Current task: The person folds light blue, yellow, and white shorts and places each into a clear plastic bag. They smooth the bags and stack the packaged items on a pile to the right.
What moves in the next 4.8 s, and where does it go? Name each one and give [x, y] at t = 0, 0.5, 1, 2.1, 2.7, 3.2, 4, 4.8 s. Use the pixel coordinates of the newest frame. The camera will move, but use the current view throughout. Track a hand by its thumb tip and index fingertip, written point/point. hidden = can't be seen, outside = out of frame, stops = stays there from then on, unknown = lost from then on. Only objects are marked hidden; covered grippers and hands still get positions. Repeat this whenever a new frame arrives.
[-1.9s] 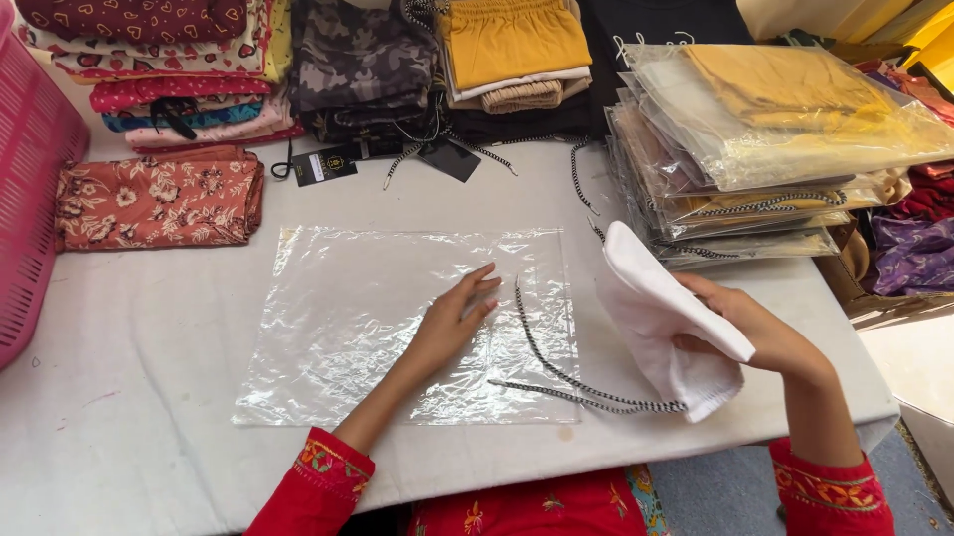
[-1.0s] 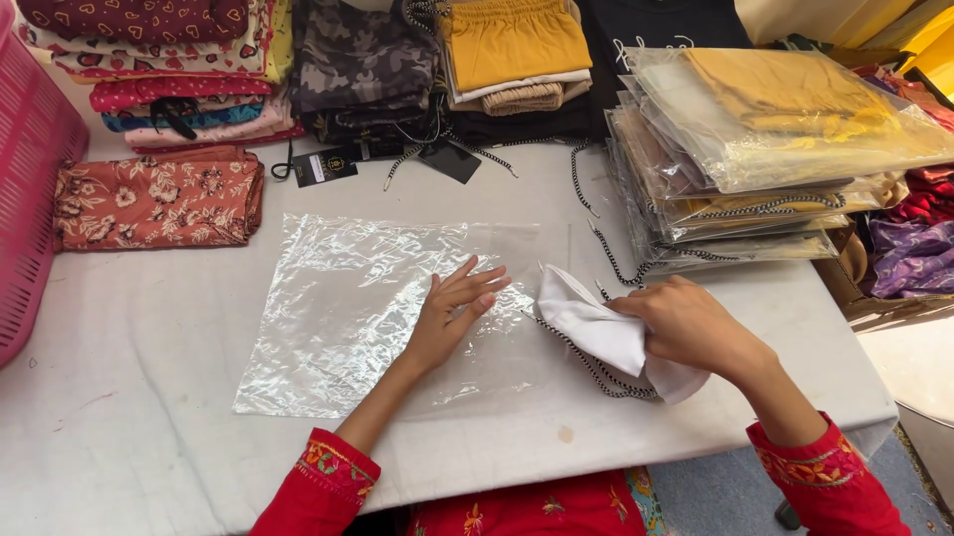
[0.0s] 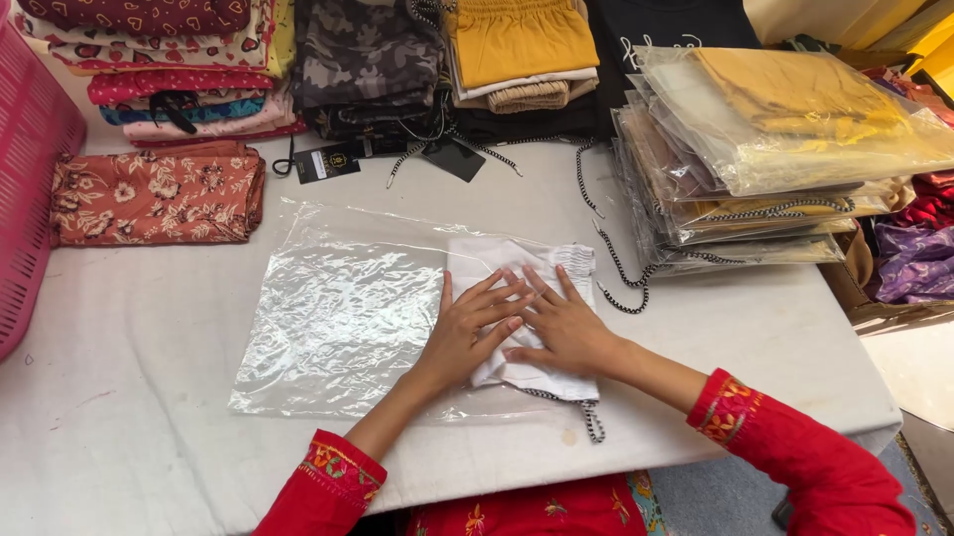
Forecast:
white drawstring shorts: [522, 316] [496, 320] [449, 326] [331, 310] [335, 310] [335, 310] [434, 267] [446, 267]
clear plastic bag: [405, 313] [409, 325] [408, 320] [396, 322] [403, 327] [405, 335] [461, 303] [456, 280]
left hand: [519, 324]/[531, 304] [518, 333]/[505, 276] [400, 238]/[403, 212] [503, 300]/[490, 253] [543, 395]/[527, 323] [400, 452]/[345, 431] [425, 386]/[370, 366] [361, 345]/[262, 281]
right hand: [509, 360]/[499, 297] [521, 383]/[497, 335] [427, 398]/[390, 371] [428, 347]/[403, 285] [447, 258]/[428, 241] [474, 288]/[459, 250] [536, 256]/[543, 251] [581, 227]/[586, 213]

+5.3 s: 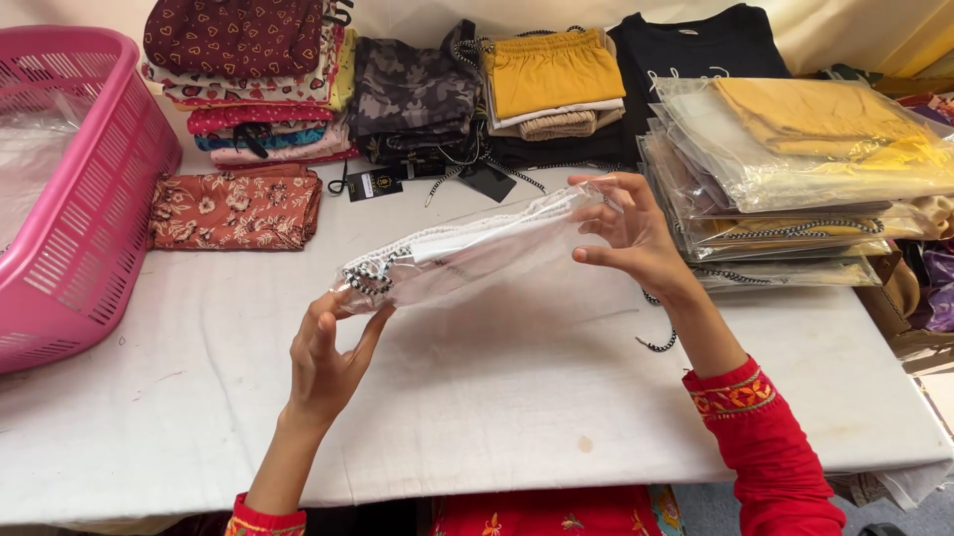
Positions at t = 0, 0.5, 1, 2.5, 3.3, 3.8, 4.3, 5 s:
white drawstring shorts: [470, 241] [462, 176] [478, 262] [478, 262] [482, 271] [478, 275] [578, 185] [816, 121]
clear plastic bag: [477, 250] [462, 183] [477, 269] [477, 269] [482, 279] [479, 284] [572, 192] [811, 128]
left hand: [384, 312]/[323, 305] [377, 220]/[305, 165] [397, 339]/[362, 277] [487, 360]/[486, 307] [397, 295]/[370, 271] [395, 295]/[367, 281] [460, 229]/[414, 187] [719, 143]/[687, 105]
right hand: [580, 252]/[597, 190] [551, 180]/[604, 149] [585, 297]/[573, 282] [518, 323]/[507, 278] [556, 284]/[572, 275] [550, 285]/[565, 272] [696, 212]/[711, 199] [920, 144]/[918, 129]

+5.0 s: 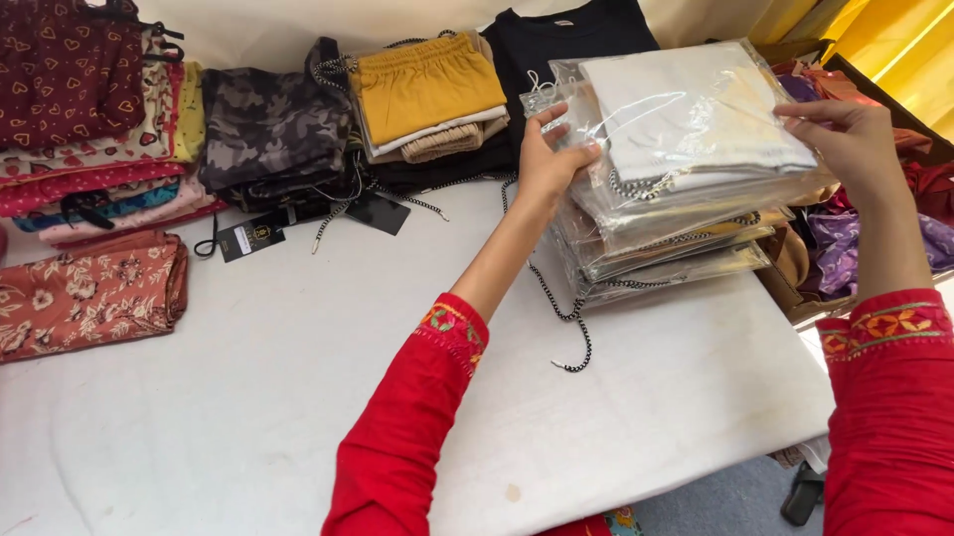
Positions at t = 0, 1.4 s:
white drawstring shorts: [690, 113] [666, 134]
clear plastic bag: [686, 122] [666, 138]
left hand: [599, 147]/[562, 105] [660, 195]/[622, 113]
right hand: [792, 125]/[788, 108] [687, 135]/[690, 87]

